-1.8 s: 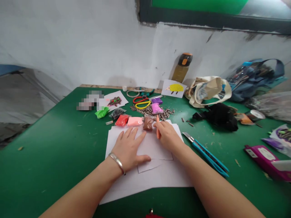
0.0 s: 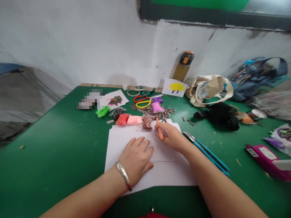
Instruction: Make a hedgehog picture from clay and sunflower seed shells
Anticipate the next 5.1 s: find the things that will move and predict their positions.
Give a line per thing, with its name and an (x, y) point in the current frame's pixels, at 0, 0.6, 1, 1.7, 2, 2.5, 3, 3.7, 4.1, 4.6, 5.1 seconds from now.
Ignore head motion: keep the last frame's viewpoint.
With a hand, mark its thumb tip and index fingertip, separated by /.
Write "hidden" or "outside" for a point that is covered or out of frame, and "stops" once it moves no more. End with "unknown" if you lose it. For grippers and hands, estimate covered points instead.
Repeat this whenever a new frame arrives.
orange marker pen: (160, 130) (166, 125) (157, 130) (161, 134) (161, 134) (164, 133) (165, 132) (165, 129) (168, 130) stops
left hand: (152, 164)/(153, 151) (149, 161)/(148, 150) (151, 161)/(148, 151) (150, 161)/(148, 151) (141, 154)/(142, 142) (140, 157)/(143, 138) (141, 159)/(144, 139) (139, 162)/(141, 137) (138, 161)/(141, 138) stops
right hand: (160, 134)/(155, 130) (160, 127)/(159, 125) (157, 132)/(152, 130) (161, 138)/(154, 135) (160, 136)/(155, 134) (160, 134)/(155, 129) (161, 128)/(156, 128) (165, 126)/(159, 126) (163, 129)/(160, 128) (164, 128)/(161, 125) (165, 127)/(163, 123)

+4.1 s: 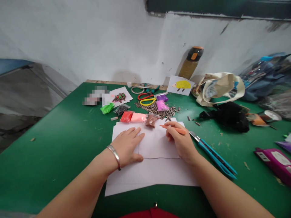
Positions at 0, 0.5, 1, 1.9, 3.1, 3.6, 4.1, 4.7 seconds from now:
orange marker pen: (173, 129) (173, 130) (175, 128) (161, 142) (160, 142) (164, 136) (171, 132) (178, 132)
right hand: (168, 127)/(164, 127) (169, 127)/(166, 123) (170, 125)/(168, 122) (158, 141)/(156, 142) (157, 140)/(154, 144) (161, 135)/(158, 139) (169, 131)/(166, 136) (175, 131)/(173, 136)

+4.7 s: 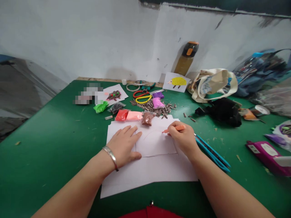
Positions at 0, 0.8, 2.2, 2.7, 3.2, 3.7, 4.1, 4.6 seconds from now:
orange marker pen: (174, 129) (173, 130) (157, 139) (165, 138) (172, 133) (175, 131) (177, 129) (165, 133)
right hand: (172, 128)/(170, 133) (169, 128)/(167, 131) (154, 140)/(153, 143) (162, 138)/(162, 142) (171, 133)/(171, 137) (175, 132)/(176, 136) (175, 130)/(176, 135) (163, 130)/(160, 132)

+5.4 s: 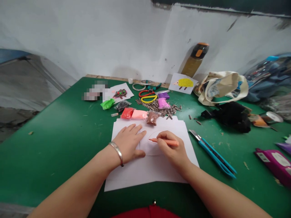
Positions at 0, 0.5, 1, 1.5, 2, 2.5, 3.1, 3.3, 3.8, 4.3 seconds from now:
orange marker pen: (164, 142) (161, 143) (161, 142) (159, 144) (157, 147) (161, 144) (180, 126) (176, 135) (173, 144) (173, 145)
right hand: (160, 139)/(158, 142) (157, 142)/(155, 143) (157, 141)/(155, 143) (155, 142)/(153, 144) (154, 146)/(151, 147) (158, 141)/(156, 146) (178, 122)/(175, 127) (171, 131)/(169, 137) (168, 142)/(167, 145) (166, 144)/(167, 148)

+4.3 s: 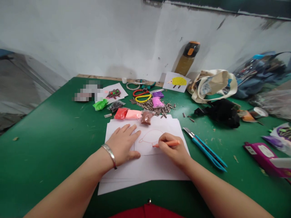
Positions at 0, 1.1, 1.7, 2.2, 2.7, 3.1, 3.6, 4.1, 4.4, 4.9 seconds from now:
orange marker pen: (166, 144) (175, 138) (182, 126) (181, 125) (173, 123) (170, 125) (173, 126) (170, 118) stops
bag of brown clay: (146, 117) (146, 117) (146, 117) (146, 117) (146, 117) (146, 117) (146, 117) (147, 114) (142, 111) (157, 121)
left hand: (139, 155)/(140, 133) (139, 155)/(141, 133) (138, 155)/(140, 133) (138, 154)/(141, 133) (139, 153)/(140, 132) (133, 142)/(133, 126) (148, 123)/(143, 121) (145, 120)/(146, 117) (139, 116)/(140, 114) (154, 125)/(159, 122)
right hand: (160, 143)/(161, 147) (169, 138)/(170, 142) (175, 123)/(172, 119) (173, 126)/(174, 115) (168, 129)/(167, 118) (169, 130)/(167, 118) (168, 131)/(166, 122) (167, 132)/(164, 125) (168, 133)/(164, 125) (165, 122)/(163, 114)

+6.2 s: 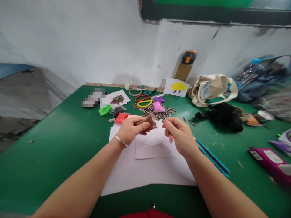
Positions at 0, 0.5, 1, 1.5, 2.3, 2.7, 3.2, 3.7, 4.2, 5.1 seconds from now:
bag of brown clay: (148, 124) (151, 129) (150, 132) (151, 129) (150, 131) (151, 130) (153, 128) (152, 129) (152, 130) (151, 133)
left hand: (152, 124)/(152, 124) (156, 134)/(156, 133) (154, 135)/(152, 137) (154, 131)/(152, 135) (156, 135)/(153, 138) (156, 131)/(155, 132) (158, 128)/(154, 134) (154, 122)/(154, 132) (155, 124)/(152, 134) (156, 126)/(151, 136)
right hand: (165, 122)/(163, 125) (159, 130)/(159, 134) (157, 132)/(159, 135) (160, 130)/(157, 129) (159, 131)/(161, 135) (158, 133)/(158, 135) (161, 131)/(159, 131) (163, 130)/(155, 126) (159, 131)/(153, 125) (157, 138)/(150, 136)

